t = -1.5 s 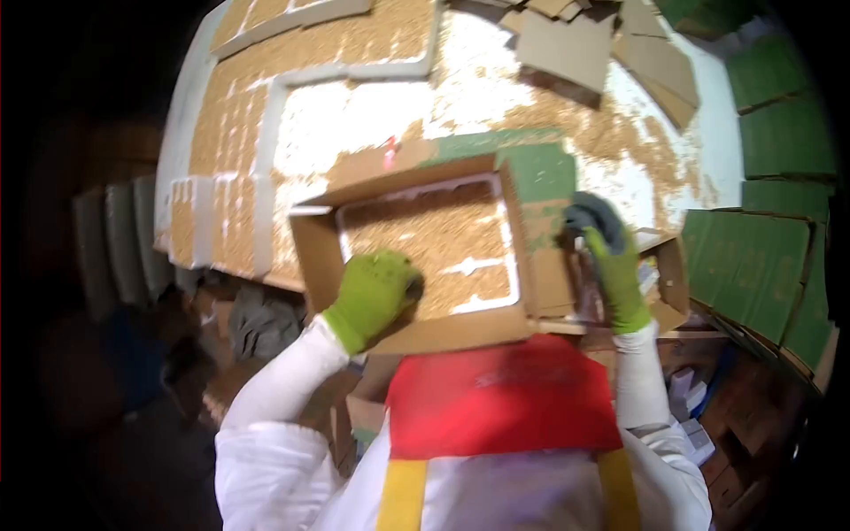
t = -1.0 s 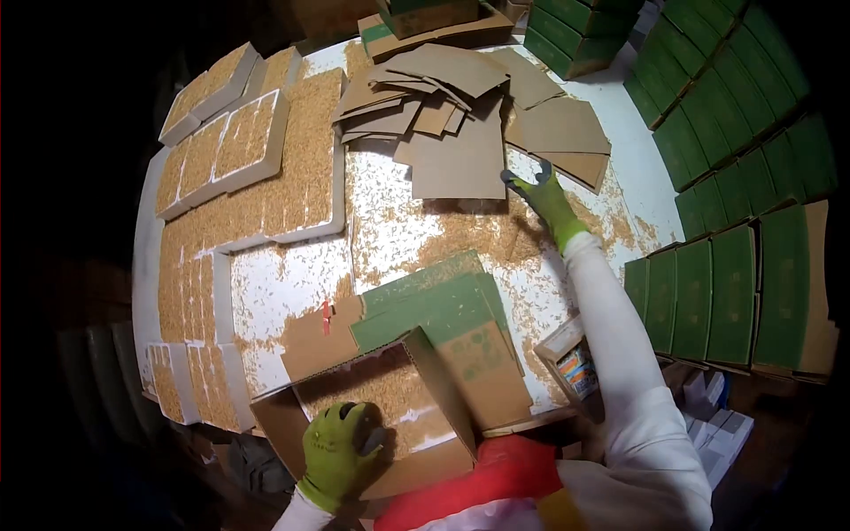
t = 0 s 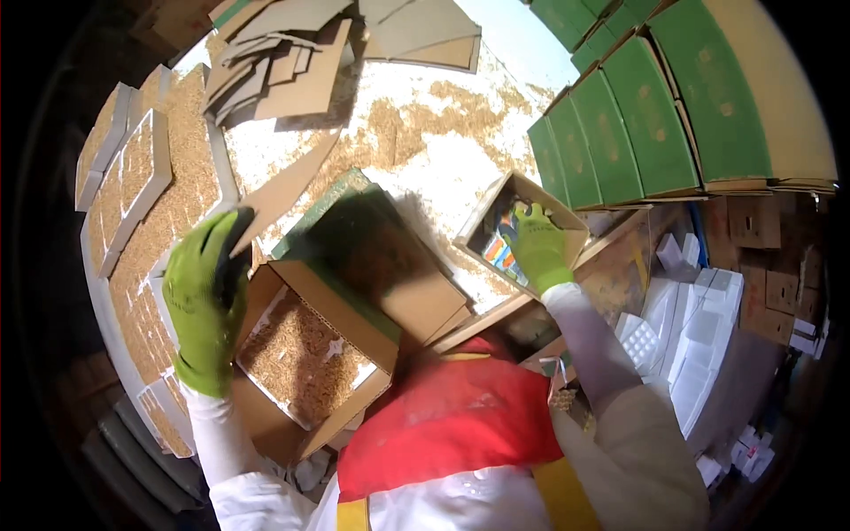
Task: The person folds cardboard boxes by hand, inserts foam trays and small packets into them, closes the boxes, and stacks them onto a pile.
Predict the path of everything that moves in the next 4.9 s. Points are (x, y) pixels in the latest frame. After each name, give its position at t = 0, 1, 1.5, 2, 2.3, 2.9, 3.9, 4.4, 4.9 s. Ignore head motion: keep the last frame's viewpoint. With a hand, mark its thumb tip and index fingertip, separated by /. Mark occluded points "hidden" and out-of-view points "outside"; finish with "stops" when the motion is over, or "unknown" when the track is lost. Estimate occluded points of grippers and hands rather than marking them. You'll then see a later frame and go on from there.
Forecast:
green and brown cardboard box: (312, 358) (312, 358) (294, 362) (306, 352) hidden (768, 56) hidden hidden hidden
green and brown cardboard box: (379, 265) (379, 265) (379, 265) (379, 265) (379, 265) (379, 265) (324, 312) (279, 342) (236, 365)
brown cardboard sheet: (286, 192) (250, 409) (287, 370) (306, 355) hidden hidden hidden hidden hidden
left hand: (230, 256)/(240, 211) (283, 469)/(258, 423) (268, 399)/(238, 383) (247, 375)/(259, 338) outside unknown
right hand: (506, 231)/(520, 217) (364, 305)/(352, 282) (347, 309)/(352, 258) (347, 341)/(362, 224) unknown

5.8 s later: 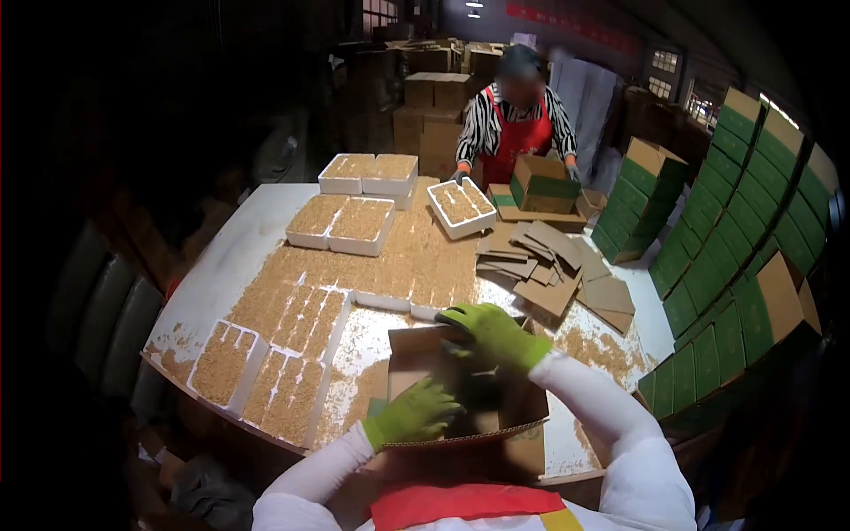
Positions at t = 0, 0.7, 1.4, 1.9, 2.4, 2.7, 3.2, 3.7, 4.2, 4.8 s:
green and brown cardboard box: (467, 385) (464, 385) (488, 368) (444, 411) (457, 416) (458, 409) (461, 416) (455, 439) (459, 411) (463, 416)
white foam tray of husks: (445, 285) (445, 285) (445, 285) (445, 285) (437, 290) (442, 285) (495, 321) (465, 409) (457, 408) (471, 407)
left hand: (450, 428)/(468, 399) (431, 386)/(432, 365) (439, 421)/(423, 376) (395, 419)/(382, 411) (404, 421)/(385, 407) (406, 415)/(382, 390) (398, 408)/(388, 380) (392, 393)/(397, 380) (397, 394)/(396, 378) (546, 326)/(567, 300)
right hand: (447, 350)/(441, 318) (486, 269)/(485, 247) (563, 368)/(538, 385) (502, 452)/(504, 412) (454, 292)/(475, 292) (461, 289)/(471, 286) (553, 306)/(541, 285) (501, 376)/(496, 361) (454, 421)/(438, 388) (594, 401)/(598, 386)

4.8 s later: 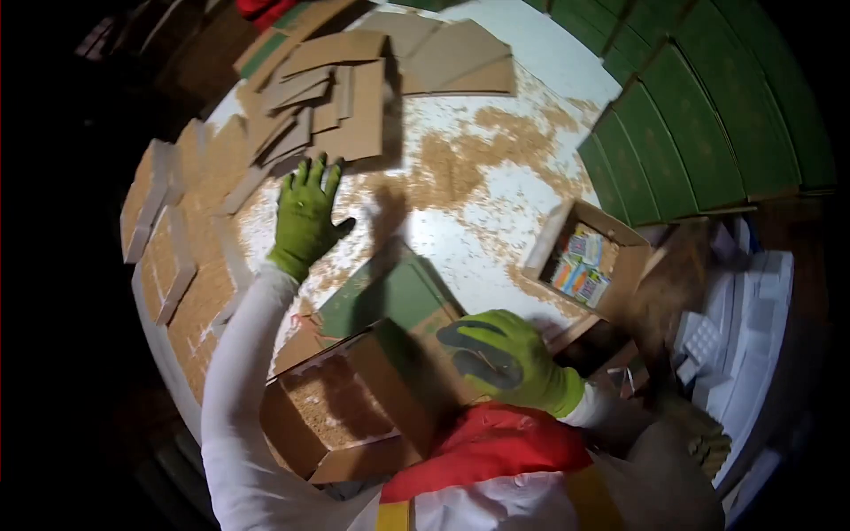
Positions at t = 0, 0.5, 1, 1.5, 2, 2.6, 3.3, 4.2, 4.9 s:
green and brown cardboard box: (348, 405) (348, 405) (348, 405) (348, 405) (348, 405) (335, 425) hidden hidden hidden
green and brown cardboard box: (392, 305) (392, 305) (392, 305) (392, 305) (392, 305) (392, 305) (392, 305) (382, 351) (323, 329)
brown cardboard sheet: (352, 126) (413, 115) (257, 305) (289, 448) (321, 445) (336, 422) hidden hidden hidden
small colorful packet: (587, 247) (583, 249) (301, 481) hidden hidden hidden hidden hidden hidden
left hand: (347, 215)/(340, 157) (381, 148)/(385, 122) (245, 390)/(227, 362) (306, 480)/(314, 476) (255, 456)/(235, 442) (275, 421)/(268, 393) unknown
right hand: (461, 360)/(451, 335) (569, 257)/(580, 244) (344, 461)/(330, 440) (300, 480)/(265, 462) (398, 418)/(384, 405) (360, 408)/(381, 342) unknown

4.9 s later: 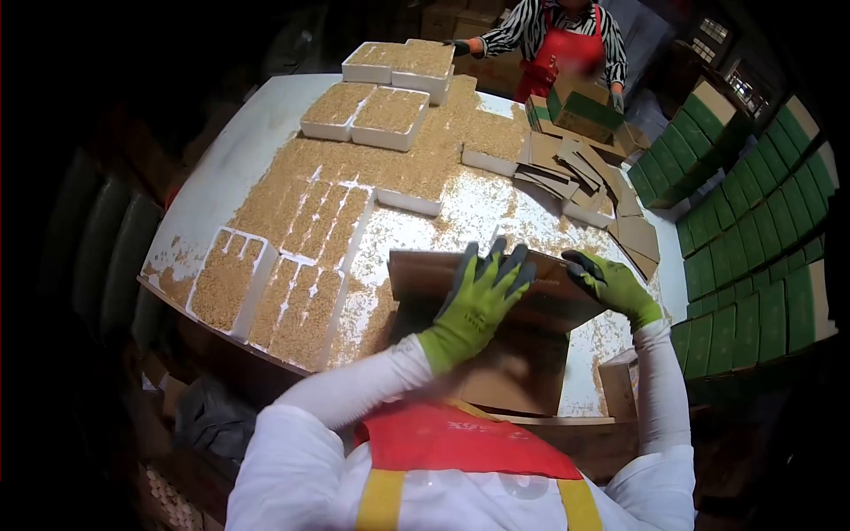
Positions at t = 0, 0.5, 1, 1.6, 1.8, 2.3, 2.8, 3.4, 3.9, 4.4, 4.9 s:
green and brown cardboard box: (491, 292) (516, 324) (499, 326) (485, 330) (503, 338) (495, 334) (473, 337) (480, 338) (492, 340) (492, 386) (492, 386)
white foam tray of husks: (230, 280) (230, 280) (230, 280) (230, 280) (230, 280) (230, 280) (228, 280) (233, 300) (236, 305) (483, 289) (514, 343)
left hand: (500, 311)/(530, 267) (467, 368)/(487, 318) (464, 340)/(480, 308) (460, 309)/(407, 271) (473, 333)/(426, 285) (443, 351)/(422, 339) (217, 309)/(229, 316) (219, 336)/(222, 339) (211, 330)/(217, 324) (387, 316)/(397, 293) (429, 319)/(430, 287)
right hand: (573, 277)/(572, 262) (509, 266)/(507, 254) (538, 407)/(527, 367) (532, 275)/(557, 248) (585, 286)/(568, 331) (582, 334)/(584, 317) (518, 306)/(533, 275) (521, 309)/(536, 280) (553, 294)/(582, 274) (599, 290)/(588, 263) (575, 352)/(595, 315)

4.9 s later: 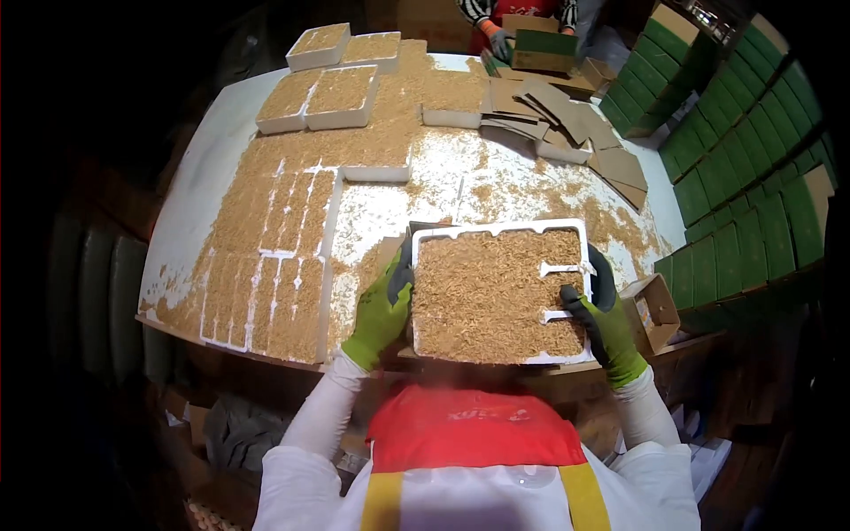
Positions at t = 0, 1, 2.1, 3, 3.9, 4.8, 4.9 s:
green and brown cardboard box: (491, 312) (486, 290) (477, 301) stops
brown cardboard sheet: hidden hidden (622, 220) (532, 158) (495, 207) (520, 201) (521, 250)
brown cardboard sheet: hidden hidden (547, 246) (529, 223) stops
white foam tray of husks: (501, 292) (481, 296) stops
small colorful packet: hidden hidden hidden (640, 314) (644, 305) (592, 285) (509, 307)
left hand: (407, 283)/(402, 251) (458, 293)/(465, 240) (594, 214)/(596, 206) (504, 164)/(501, 139) (440, 243)/(455, 220) (472, 245)/(495, 220) (506, 288)/(532, 268)
right hand: (567, 290)/(582, 247) (500, 294)/(504, 271) (630, 216)/(628, 200) (643, 312)/(646, 309) (646, 304)/(649, 297) (603, 273)/(602, 266) (524, 291)/(527, 269)

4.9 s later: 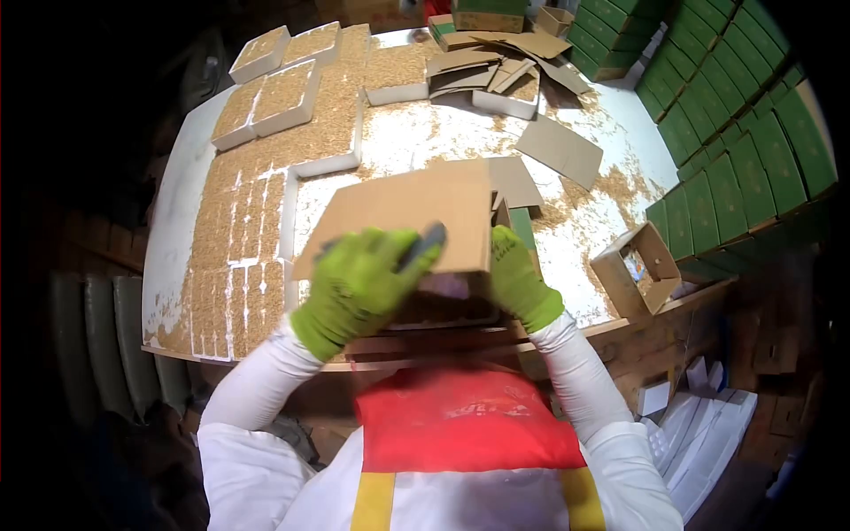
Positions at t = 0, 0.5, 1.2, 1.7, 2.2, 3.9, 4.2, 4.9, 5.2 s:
green and brown cardboard box: (425, 299) (425, 299) (463, 218) hidden hidden hidden hidden hidden hidden
green and brown cardboard box: (521, 232) (521, 232) (521, 232) (521, 232) (521, 232) hidden (473, 263) (470, 277) (445, 250)
brown cardboard sheet: (405, 219) (412, 274) (466, 232) hidden hidden hidden hidden hidden hidden
left hand: (409, 265)/(434, 238) (375, 287)/(374, 239) (396, 229)/(379, 222) unknown
right hand: (465, 262)/(463, 237) (551, 256)/(547, 245) (515, 243)/(533, 211) unknown

